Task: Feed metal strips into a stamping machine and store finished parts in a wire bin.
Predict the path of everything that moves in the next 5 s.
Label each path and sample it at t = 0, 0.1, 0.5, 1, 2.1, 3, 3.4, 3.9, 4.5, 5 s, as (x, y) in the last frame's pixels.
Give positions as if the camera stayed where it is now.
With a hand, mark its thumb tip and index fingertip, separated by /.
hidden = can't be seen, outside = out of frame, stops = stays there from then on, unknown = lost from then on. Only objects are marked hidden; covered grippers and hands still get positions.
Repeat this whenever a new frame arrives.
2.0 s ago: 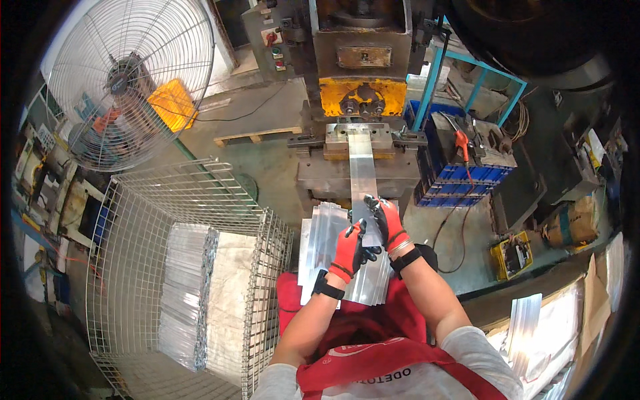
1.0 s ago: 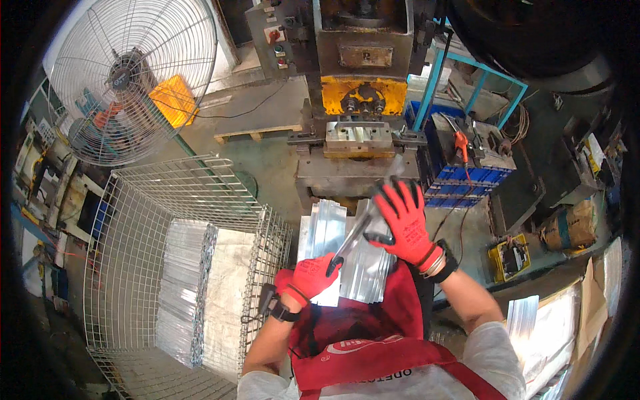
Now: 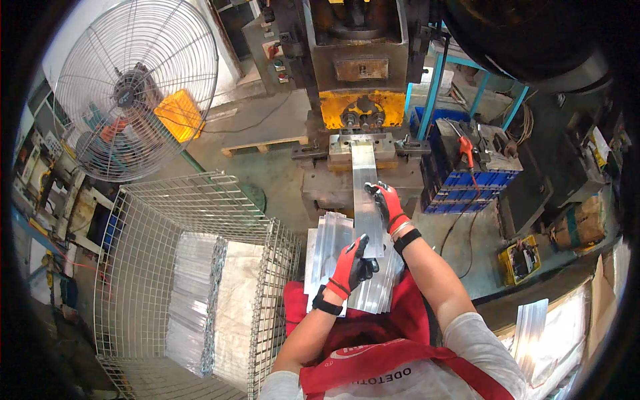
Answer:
aluminium strip: (367, 197) (368, 197) (366, 198) (366, 199) (383, 259) (341, 263) (339, 258) (339, 258) hidden hidden
aluminium strip: hidden hidden hidden hidden hidden (372, 266) (372, 260) (383, 261) (360, 262) (371, 212)
left hand: (364, 238)/(370, 245) (364, 235)/(369, 243) (364, 236)/(371, 248) (364, 236)/(370, 247) (370, 318)/(379, 307) (357, 298)/(334, 289) (369, 279)/(357, 274) (382, 291)/(363, 279) (355, 286)/(351, 280) (363, 257)/(378, 262)
right hand: (371, 187)/(366, 187) (376, 186)/(368, 185) (370, 204)/(363, 207) (371, 205)/(364, 207) (397, 251)/(383, 247) (418, 269)/(408, 264) (417, 264)/(406, 262) (413, 265)/(404, 262) (406, 264)/(398, 258) (374, 213)/(368, 203)

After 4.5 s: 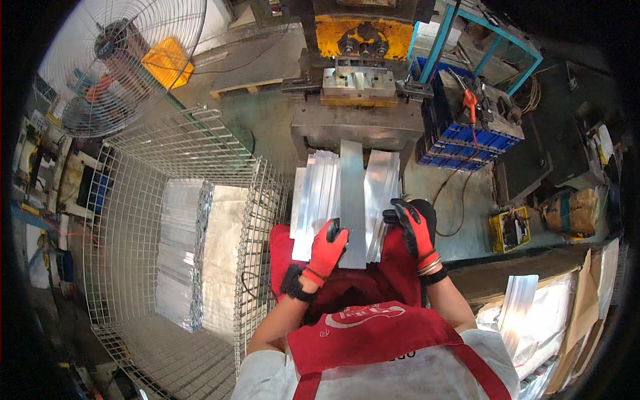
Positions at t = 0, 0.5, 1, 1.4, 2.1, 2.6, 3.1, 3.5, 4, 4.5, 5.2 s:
aluminium strip: (352, 204) (368, 149) (362, 136) (363, 135) (362, 134) (363, 135) (364, 177) (369, 170) (362, 138) stops
left hand: (345, 232)/(341, 224) (356, 199)/(372, 206) (356, 174)/(369, 181) (357, 173)/(369, 179) (358, 174)/(369, 178) (359, 174)/(370, 178) (326, 221)/(319, 218) (316, 197)/(305, 179) (349, 180)/(368, 179) (356, 177)/(368, 178) (359, 176)/(370, 181)
right hand: (401, 211)/(392, 204) (370, 151)/(364, 141) (370, 147)/(361, 140) (367, 142)/(365, 153) (368, 143)/(359, 145) (367, 142)/(362, 147) (374, 190)/(368, 157) (377, 177)/(378, 168) (371, 128)/(376, 139) (368, 139)/(369, 152) (367, 141)/(366, 152)

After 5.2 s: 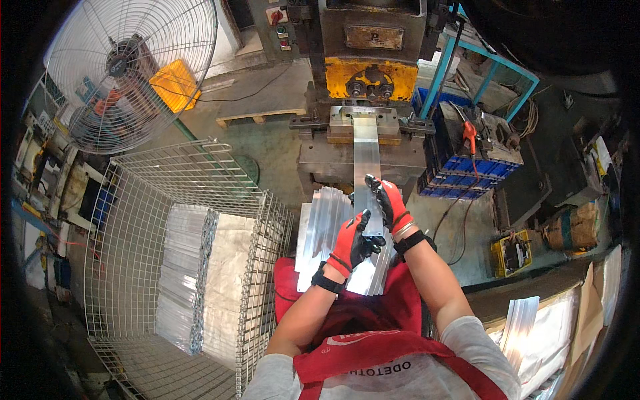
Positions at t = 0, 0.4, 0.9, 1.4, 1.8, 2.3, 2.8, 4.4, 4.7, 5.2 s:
aluminium strip: (368, 174) (369, 175) (390, 219) (372, 245) (336, 242) (336, 237) (336, 237) hidden hidden hidden
aluminium strip: hidden hidden hidden hidden (375, 240) (375, 240) (379, 239) (367, 177) stops
left hand: (364, 214)/(374, 218) (364, 212)/(376, 218) (374, 279)/(378, 277) (363, 285)/(368, 282) (332, 266)/(324, 268) (366, 272)/(346, 257) (373, 264)/(362, 256) (363, 215)/(371, 218) stops
right hand: (371, 179)/(370, 189) (374, 179)/(371, 190) (405, 213)/(396, 208) (387, 229)/(381, 227) (378, 238)/(372, 230) (417, 238)/(411, 231) (413, 235)/(408, 229) (372, 182)/(363, 182) (372, 176)/(367, 183) (371, 178)/(368, 185)

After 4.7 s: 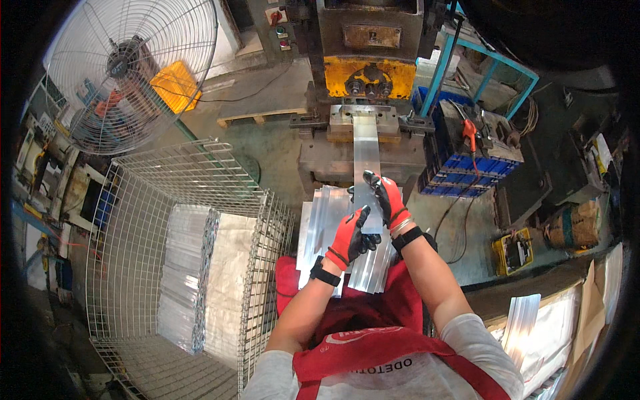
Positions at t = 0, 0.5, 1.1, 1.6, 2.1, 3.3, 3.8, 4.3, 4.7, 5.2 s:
aluminium strip: (367, 172) (368, 172) (371, 213) (378, 199) (367, 171) (366, 172) (366, 172) (367, 173) (388, 211) (345, 234)
left hand: (364, 210)/(372, 213) (364, 209)/(373, 212) (341, 256)/(338, 246) (341, 243)/(351, 235) (369, 219)/(376, 218) (364, 209)/(373, 215) (365, 209)/(373, 213) (365, 208)/(373, 214) (372, 272)/(379, 266) (360, 281)/(333, 269)
right hand: (371, 174)/(367, 181) (371, 176)/(368, 183) (375, 226)/(373, 192) (380, 184)/(383, 190) (372, 161)/(366, 160) (370, 171)/(369, 181) (371, 172)/(365, 178) (372, 172)/(369, 182) (398, 208)/(391, 200) (394, 229)/(379, 226)

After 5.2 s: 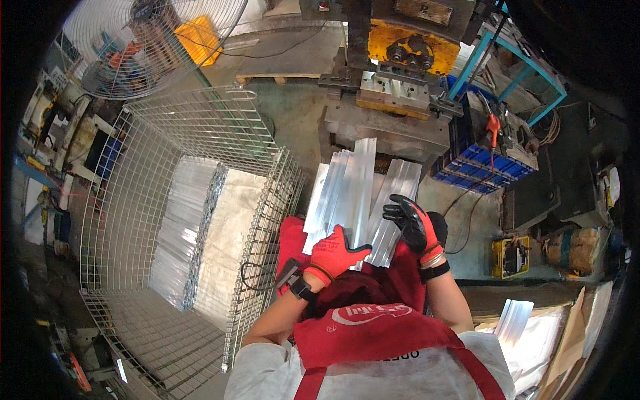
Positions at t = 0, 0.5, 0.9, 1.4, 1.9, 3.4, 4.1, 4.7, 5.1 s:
aluminium strip: (394, 210) (394, 210) (390, 211) (404, 214) (396, 148) (393, 143) (394, 148) (407, 178) (403, 177)
left hand: (368, 252)/(342, 237) (365, 243)/(342, 227) (384, 240)/(365, 219) (382, 237)/(387, 218) (390, 209)/(396, 196) (389, 177)/(395, 186) (385, 182)/(391, 189) (372, 228)/(370, 219) (346, 195)/(345, 179)
right hand: (410, 204)/(395, 199) (431, 214)/(419, 209) (431, 217)/(422, 213) (409, 214)/(408, 196) (397, 136)/(392, 137) (394, 143)/(388, 149) (397, 149)/(395, 146) (405, 201)/(409, 159) (404, 170)/(406, 163)

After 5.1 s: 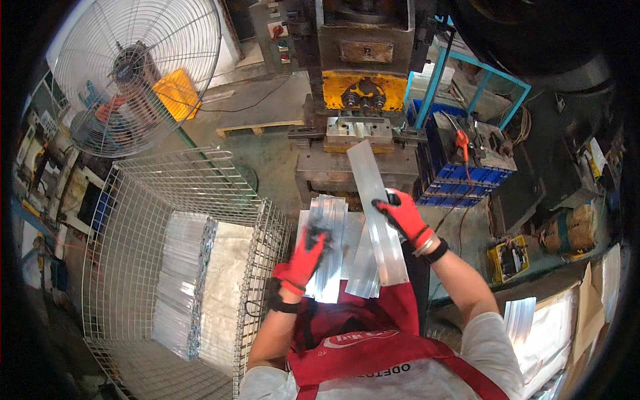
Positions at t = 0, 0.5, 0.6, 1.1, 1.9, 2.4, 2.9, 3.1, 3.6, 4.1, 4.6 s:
aluminium strip: (378, 212) (367, 180) (362, 182) (365, 182) (365, 181) (366, 246) (328, 247) (329, 249) (328, 242) (328, 242) hidden
aluminium strip: hidden hidden hidden hidden hidden hidden (371, 248) (371, 248) (378, 244) (375, 227) (368, 187)
left hand: (325, 237)/(323, 222) (362, 214)/(375, 219) (357, 214)/(368, 219) (362, 216)/(369, 221) (362, 215)/(368, 219) (357, 276)/(353, 278) (320, 272)/(313, 274) (326, 269)/(312, 270) (373, 281)/(361, 265) (343, 272)/(354, 260) (338, 235)/(358, 226)
right hand: (378, 205)/(379, 199) (370, 164)/(371, 169) (367, 173)/(363, 176) (367, 177)/(365, 186) (366, 176)/(368, 185) (378, 239)/(371, 237) (383, 242)/(376, 237) (400, 241)/(395, 235) (412, 242)/(406, 236) (399, 235)/(377, 222) (372, 182)/(376, 186)

